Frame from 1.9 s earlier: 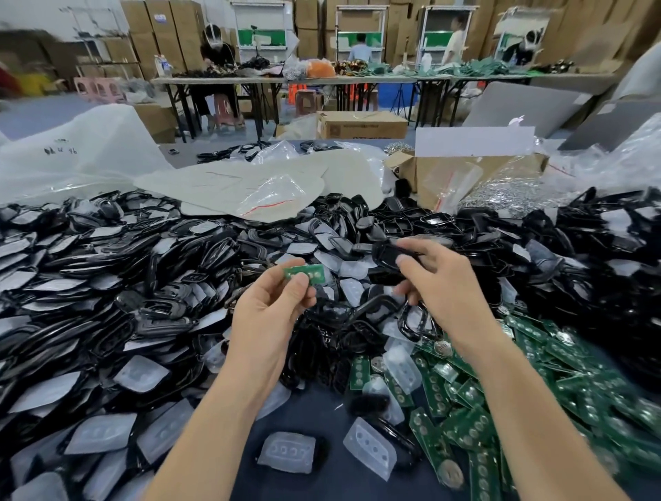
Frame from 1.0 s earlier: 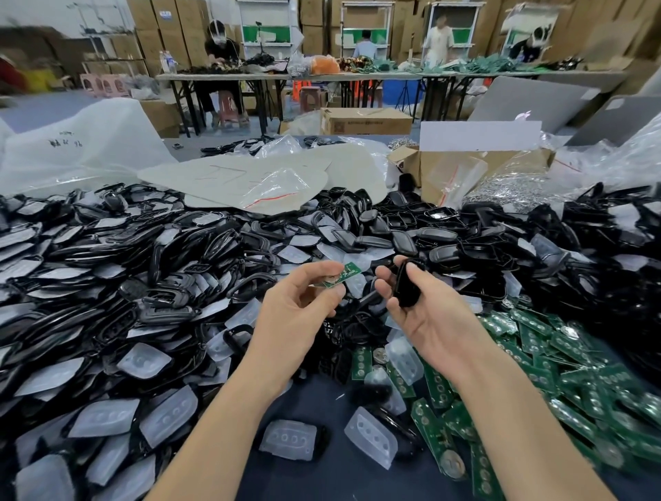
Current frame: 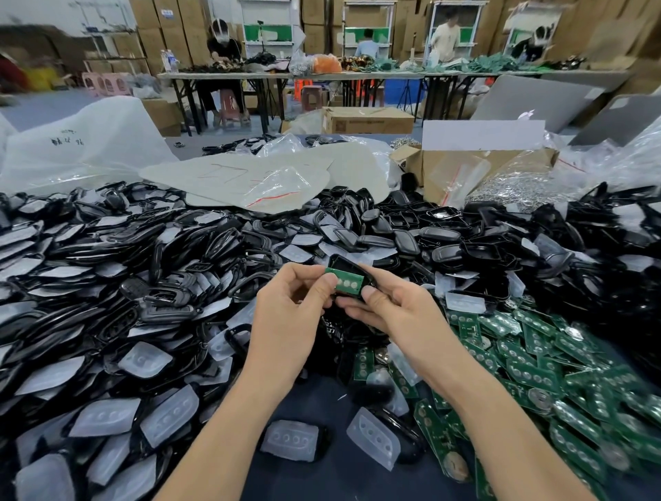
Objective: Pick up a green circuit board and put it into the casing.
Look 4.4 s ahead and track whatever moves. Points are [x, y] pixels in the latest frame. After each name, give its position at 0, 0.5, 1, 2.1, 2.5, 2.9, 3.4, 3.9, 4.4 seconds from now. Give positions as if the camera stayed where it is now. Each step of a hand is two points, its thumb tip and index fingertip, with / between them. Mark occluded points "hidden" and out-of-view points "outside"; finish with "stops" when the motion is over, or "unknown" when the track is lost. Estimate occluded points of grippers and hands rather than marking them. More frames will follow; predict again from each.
green circuit board: [345, 282] [348, 285] [345, 289] [351, 286] [351, 286] [349, 285] [404, 254] [422, 251] [419, 250]
black key fob casing: [351, 270] [351, 277] [348, 281] [347, 284] [348, 284] [350, 284] [403, 259] [421, 256] [419, 255]
left hand: [329, 277]/[328, 275] [332, 280]/[332, 277] [331, 278]/[327, 278] [339, 276]/[343, 281] [335, 274]/[346, 282] [339, 283]/[351, 271] [305, 260]/[327, 280] [300, 254]/[310, 249] [290, 238]/[292, 240]
right hand: [362, 291]/[350, 261] [360, 297]/[346, 268] [356, 295]/[339, 269] [349, 290]/[339, 278] [351, 291]/[341, 280] [348, 293]/[344, 280] [401, 260]/[397, 253] [421, 253]/[417, 248] [420, 252]/[420, 245]

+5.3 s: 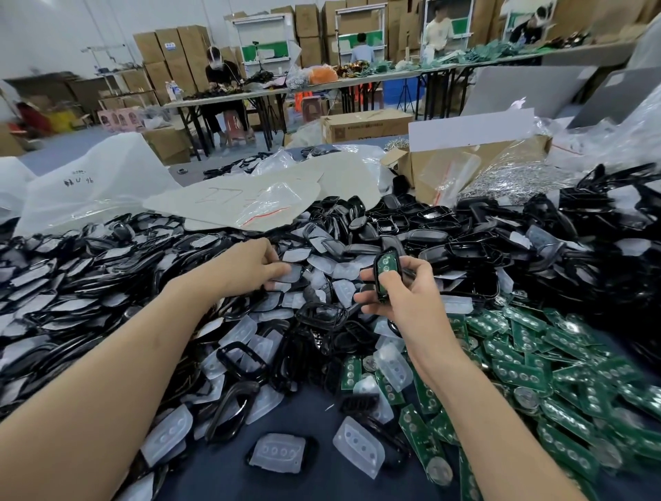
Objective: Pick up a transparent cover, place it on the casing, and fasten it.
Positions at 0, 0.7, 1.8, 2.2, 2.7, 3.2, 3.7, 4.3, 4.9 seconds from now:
green circuit board: [388, 268] [366, 294] [370, 295] [370, 296] [373, 295] [378, 292] [366, 316] [375, 299] [358, 310]
black key fob casing: [387, 273] [365, 291] [366, 305] [367, 300] [371, 297] [376, 293] [365, 319] [374, 304] [357, 313]
black cover with translucent pad: [289, 273] [333, 301] [328, 294] [331, 295] [333, 296] [336, 296] [328, 291] [329, 291] [317, 291]
left hand: [290, 265]/[275, 266] [329, 289]/[325, 299] [317, 291]/[340, 282] [321, 290]/[343, 278] [321, 297]/[344, 281] [323, 299]/[342, 287] [310, 290]/[324, 282] [293, 282]/[326, 279] [319, 291]/[332, 305]
right hand: [382, 271]/[388, 257] [340, 280]/[327, 280] [339, 279]/[327, 277] [339, 281]/[329, 282] [343, 279]/[332, 282] [352, 280]/[334, 282] [354, 269]/[328, 287] [341, 290]/[334, 281] [325, 303]/[325, 296]

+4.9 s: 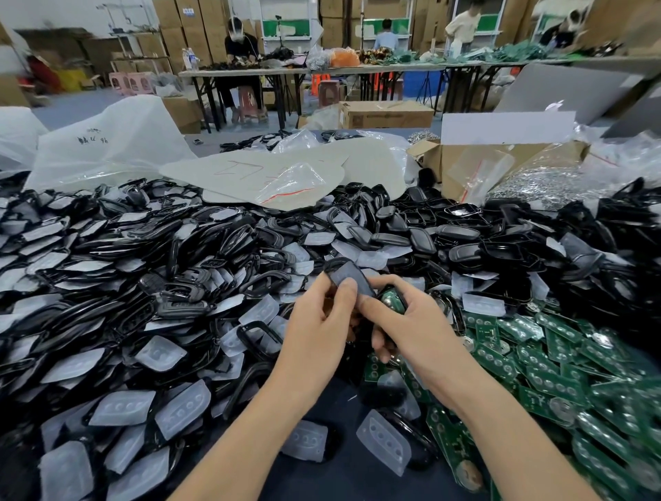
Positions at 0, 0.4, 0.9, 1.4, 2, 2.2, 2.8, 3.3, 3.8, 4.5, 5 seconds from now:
green circuit board: [393, 302] [394, 318] [395, 289] [389, 288] [381, 294] [377, 293] [369, 301] [367, 298] [365, 294] hidden hidden
black key fob casing: [391, 305] [394, 316] [394, 288] [390, 290] [382, 295] [378, 294] [371, 299] [367, 297] [366, 295] [374, 281] [385, 279]
black cover with translucent pad: [349, 278] [321, 267] [330, 267] [353, 276] [354, 282] [352, 282] [351, 282] [347, 280] [348, 283] [367, 280] [380, 276]
left hand: [352, 278]/[363, 294] [321, 266]/[328, 282] [327, 267]/[314, 227] [351, 274]/[353, 246] [352, 287]/[347, 254] [352, 288]/[345, 257] [354, 292]/[349, 253] [350, 289]/[345, 254] [352, 294]/[346, 255] [357, 292]/[365, 259] [350, 278]/[359, 284]
right hand: [357, 291]/[359, 283] [373, 298]/[363, 290] [368, 295]/[361, 280] [374, 281]/[364, 273] [367, 291]/[355, 293] [362, 291]/[352, 296] [373, 283]/[346, 298] [366, 291]/[350, 289] [365, 292]/[367, 268] [360, 286]/[345, 282] [383, 275]/[365, 262]

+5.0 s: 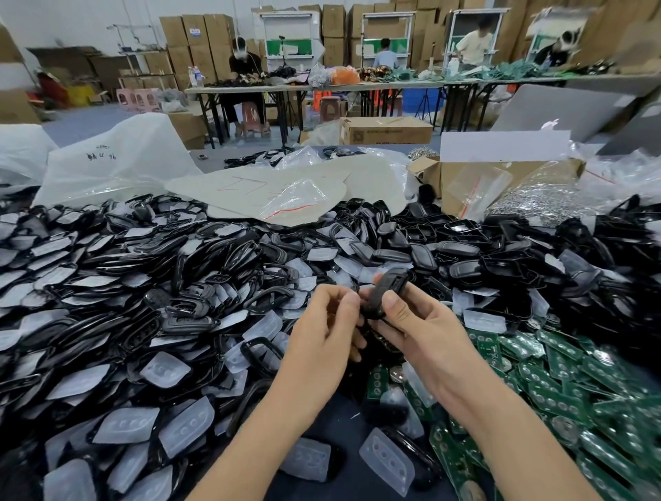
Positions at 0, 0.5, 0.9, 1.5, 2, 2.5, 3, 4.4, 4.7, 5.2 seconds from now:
black key fob casing: [387, 296] [391, 292] [391, 293] [394, 292] [381, 302] [383, 301] [378, 304] [361, 298] [372, 288] [368, 291]
black cover with translucent pad: [383, 293] [388, 288] [388, 289] [392, 288] [380, 295] [383, 294] [378, 298] [359, 292] [372, 281] [368, 284]
left hand: [353, 295]/[362, 301] [368, 296]/[385, 314] [368, 298]/[383, 317] [364, 294]/[381, 318] [360, 295]/[370, 285] [373, 297]/[381, 278] [364, 301]/[379, 283] [340, 285]/[344, 295] [347, 278]/[357, 281] [355, 292]/[358, 276]
right hand: [386, 293]/[368, 279] [393, 302]/[362, 278] [385, 301]/[364, 277] [387, 293]/[369, 265] [387, 300]/[376, 284] [390, 300]/[383, 285] [382, 303]/[374, 287] [382, 298]/[380, 282] [393, 289]/[397, 279] [392, 291]/[406, 286]

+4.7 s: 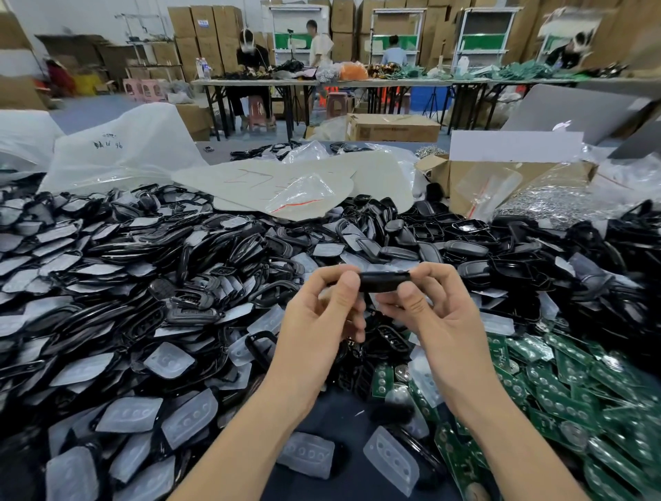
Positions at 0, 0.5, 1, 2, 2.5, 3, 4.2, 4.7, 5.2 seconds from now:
black key fob casing: [382, 284] [379, 287] [375, 294] [368, 295] [371, 312] [365, 302] [378, 298] [377, 297] [369, 301]
black cover with translucent pad: [382, 278] [379, 281] [374, 288] [367, 289] [368, 307] [363, 297] [376, 293] [377, 292] [368, 297]
left hand: [358, 274]/[366, 277] [365, 288]/[369, 272] [354, 291]/[365, 282] [353, 285]/[373, 282] [364, 276]/[384, 296] [385, 300]/[388, 292] [382, 300]/[400, 275] [375, 293]/[393, 283] [361, 293]/[382, 292]
right hand: [404, 286]/[407, 277] [403, 288]/[417, 284] [394, 299]/[408, 296] [390, 293]/[387, 283] [376, 307]/[395, 305] [390, 299]/[397, 298] [402, 288]/[407, 293] [388, 300]/[402, 300] [372, 306]/[386, 308]

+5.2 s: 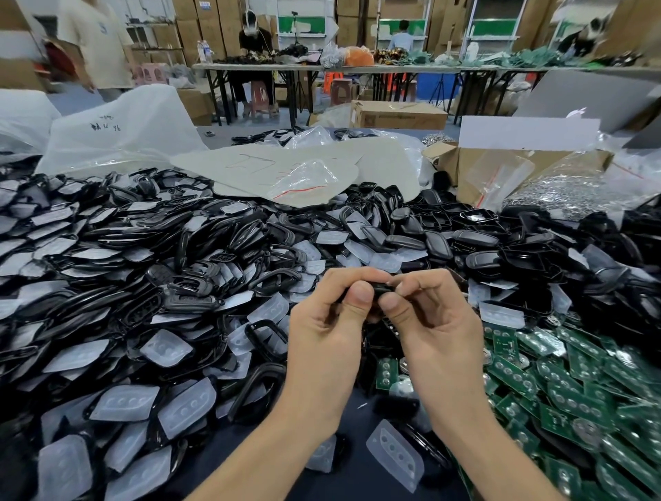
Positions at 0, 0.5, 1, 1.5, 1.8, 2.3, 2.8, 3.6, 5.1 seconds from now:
black key fob casing: [376, 290] [380, 285] [380, 297] [379, 285] [378, 292] [408, 308] [410, 306] [370, 310] [376, 283]
black cover with translucent pad: [376, 286] [380, 281] [376, 293] [378, 280] [377, 288] [408, 303] [410, 301] [366, 307] [377, 278]
left hand: [369, 282]/[390, 281] [371, 277]/[396, 274] [356, 285]/[388, 279] [386, 287]/[401, 262] [387, 297]/[388, 260] [392, 291]/[427, 299] [393, 295]/[434, 299] [365, 277]/[383, 296] [376, 278]/[390, 272]
right hand: [379, 296]/[395, 298] [388, 286]/[401, 288] [403, 277]/[396, 281] [394, 285]/[391, 267] [391, 293]/[376, 277] [368, 314]/[365, 264] [361, 310]/[359, 285] [383, 292]/[375, 282] [387, 287]/[393, 278]

